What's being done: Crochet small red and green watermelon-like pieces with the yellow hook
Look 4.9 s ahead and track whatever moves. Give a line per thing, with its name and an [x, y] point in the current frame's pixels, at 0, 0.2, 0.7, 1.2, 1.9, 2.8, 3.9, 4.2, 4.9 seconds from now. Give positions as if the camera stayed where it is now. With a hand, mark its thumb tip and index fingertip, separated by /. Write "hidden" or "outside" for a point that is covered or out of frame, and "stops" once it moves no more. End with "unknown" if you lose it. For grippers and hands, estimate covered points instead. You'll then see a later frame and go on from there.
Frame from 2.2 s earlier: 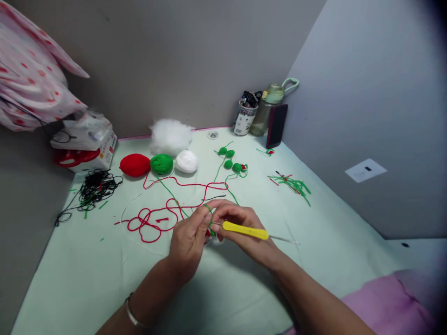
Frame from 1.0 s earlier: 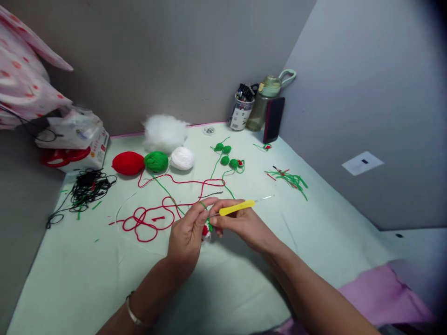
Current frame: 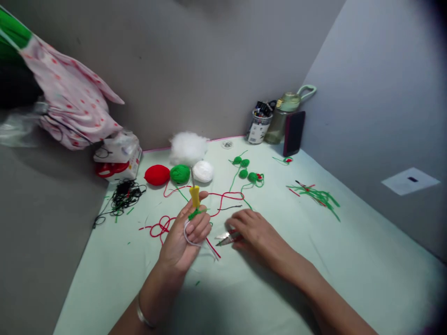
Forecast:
yellow crochet hook: [196, 197] [191, 190] [214, 196] [227, 193] [220, 193] [221, 188] [235, 196] stops
red, white and green crochet piece: [193, 216] [191, 213] [208, 221] [213, 225] [212, 223] [206, 225] [213, 229] [213, 230] [221, 232]
orange thread snips: [228, 238] [226, 230] [246, 227] [237, 225] [259, 208] [237, 224] [235, 229] [235, 229] [249, 229]
green working yarn strand: [184, 196] [181, 196] [191, 204] [205, 207] [195, 207] [195, 206] [199, 209] stops
left hand: [199, 201]/[203, 196] [196, 205]/[200, 193] [217, 211]/[219, 200] [211, 205]/[214, 209] [215, 215]/[222, 214] [211, 219]/[221, 212] [220, 216]/[227, 218] [219, 216]/[227, 220] [231, 214]/[223, 218]
right hand: [232, 240]/[226, 233] [238, 228]/[234, 236] [231, 235]/[231, 229] [212, 246]/[230, 237] [244, 213]/[249, 217] [233, 234]/[236, 225] [234, 230]/[238, 224] [235, 232]/[238, 225] [225, 234]/[226, 227]

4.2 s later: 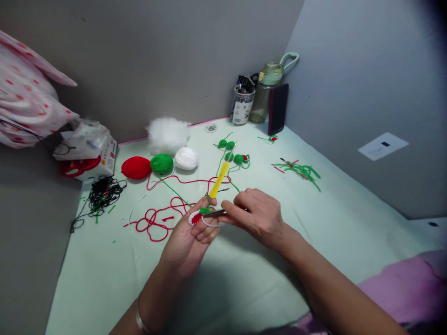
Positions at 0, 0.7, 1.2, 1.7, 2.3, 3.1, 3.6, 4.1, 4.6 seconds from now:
yellow crochet hook: [219, 180] [216, 180] [224, 188] [197, 177] [200, 174] [215, 181] [217, 182] stops
red, white and green crochet piece: [198, 217] [205, 218] [206, 217] [187, 207] [187, 209] [195, 214] stops
orange thread snips: [220, 213] [233, 211] [232, 211] [230, 192] [219, 206] [225, 209] [223, 212] [223, 213] [222, 216]
left hand: [205, 202]/[210, 205] [214, 198]/[207, 203] [214, 201]/[206, 207] [193, 203]/[189, 193] [193, 212]/[193, 195] [205, 219]/[202, 205] [208, 221]/[199, 212] [209, 220]/[201, 213] [210, 219]/[203, 211]
right hand: [219, 215]/[224, 208] [209, 219]/[210, 212] [221, 211]/[218, 216] [231, 192]/[218, 208] [218, 209]/[221, 202] [226, 211]/[226, 203] [225, 215]/[223, 203] [224, 217]/[222, 205] [223, 223]/[223, 210]

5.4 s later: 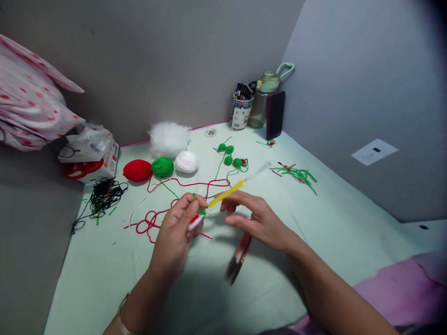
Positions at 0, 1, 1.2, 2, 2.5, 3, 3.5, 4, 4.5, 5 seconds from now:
yellow crochet hook: [226, 194] [257, 210] [258, 208] [257, 212] [251, 209] [256, 204] [254, 209] [259, 203] [258, 210] [256, 215]
red, white and green crochet piece: [196, 220] [219, 214] [221, 216] [224, 220] [226, 225] [236, 225] [229, 231] [238, 226] [234, 236] [231, 242]
green working yarn strand: [193, 196] [202, 199] [202, 199] [205, 200] [202, 197] [202, 196] [201, 203] [190, 205] [184, 217] [209, 244]
left hand: [201, 201]/[204, 208] [219, 210]/[212, 195] [221, 212]/[214, 195] [227, 215]/[216, 194] [223, 212]/[210, 184] [209, 211]/[205, 184] [224, 219]/[215, 190] [172, 193]/[168, 198] [152, 180]/[173, 201] [200, 196]/[199, 238]
right hand: [223, 217]/[216, 207] [238, 204]/[227, 203] [237, 206]/[225, 204] [227, 213]/[227, 210] [226, 214]/[228, 209] [235, 211]/[239, 210] [228, 219]/[233, 215] [239, 211]/[243, 209] [234, 222]/[237, 217] [231, 226]/[236, 221]

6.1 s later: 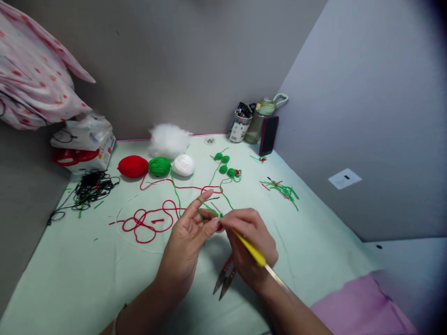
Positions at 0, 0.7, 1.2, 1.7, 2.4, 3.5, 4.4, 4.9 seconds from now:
yellow crochet hook: [250, 248] [228, 261] [225, 267] [206, 244] [212, 253] [210, 250] [254, 219] [264, 224]
red, white and green crochet piece: [220, 222] [214, 221] [227, 238] [213, 224] [220, 231] [217, 226] [224, 225] [220, 223]
orange thread snips: [226, 276] [226, 276] [226, 276] [231, 269] [242, 230] [247, 220] hidden hidden
green working yarn strand: [204, 202] [202, 202] [217, 210] [204, 205] [212, 209] [208, 206] [205, 205] [203, 205]
left hand: [220, 215]/[210, 192] [220, 215]/[217, 193] [231, 236]/[229, 206] [218, 214]/[213, 199] [226, 223]/[221, 201] [220, 216]/[216, 200] [225, 220]/[215, 195] [222, 218]/[209, 192]
right hand: [230, 226]/[219, 221] [230, 246]/[209, 233] [225, 224]/[225, 228] [227, 272]/[221, 260] [242, 233]/[232, 234] [244, 221]/[236, 222] [226, 218]/[229, 220] [237, 219]/[230, 218]

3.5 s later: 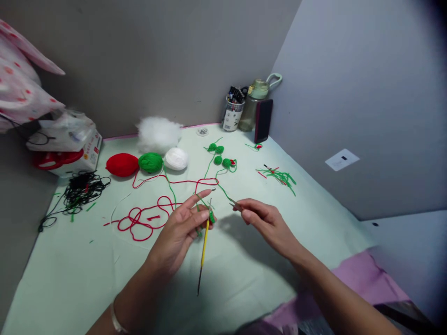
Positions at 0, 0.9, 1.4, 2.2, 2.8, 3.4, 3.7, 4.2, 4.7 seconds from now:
yellow crochet hook: [205, 243] [246, 209] [257, 214] [245, 235] [247, 225] [249, 220] [231, 250] [213, 246] [214, 247]
orange thread snips: [242, 209] hidden hidden [260, 215] [260, 215] [260, 215] [260, 215] [260, 215] [252, 213]
left hand: [213, 209]/[210, 192] [217, 212]/[207, 187] [214, 210]/[201, 185] [211, 212]/[201, 184] [209, 207]/[201, 186] [214, 210]/[207, 189] [212, 209]/[208, 193] [210, 207]/[207, 192] [215, 209]/[209, 195]
right hand: [239, 211]/[232, 213] [218, 210]/[221, 212] [230, 210]/[223, 210] [217, 219]/[209, 222] [216, 216]/[214, 221] [218, 215]/[219, 218] [221, 227]/[206, 225] [227, 222]/[209, 217] [223, 213]/[222, 218]

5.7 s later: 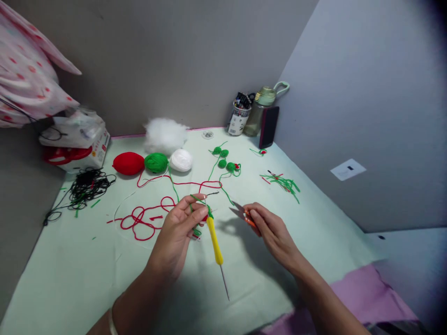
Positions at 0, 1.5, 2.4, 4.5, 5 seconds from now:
yellow crochet hook: [215, 240] [255, 209] [257, 209] [264, 216] [269, 224]
red, white and green crochet piece: [208, 214] [216, 218] [221, 223] [240, 241] [232, 227]
orange thread snips: [244, 215] [241, 193] stops
green working yarn strand: [196, 200] [198, 198] [199, 201] [177, 238] [189, 211]
left hand: [209, 205]/[203, 199] [215, 209]/[202, 186] [221, 213]/[201, 185] [155, 181]/[152, 202] [59, 183]/[117, 247]
right hand: [251, 210]/[240, 215] [238, 205]/[225, 205] [236, 211]/[229, 212] [239, 227]/[240, 225] [235, 217]/[240, 217]

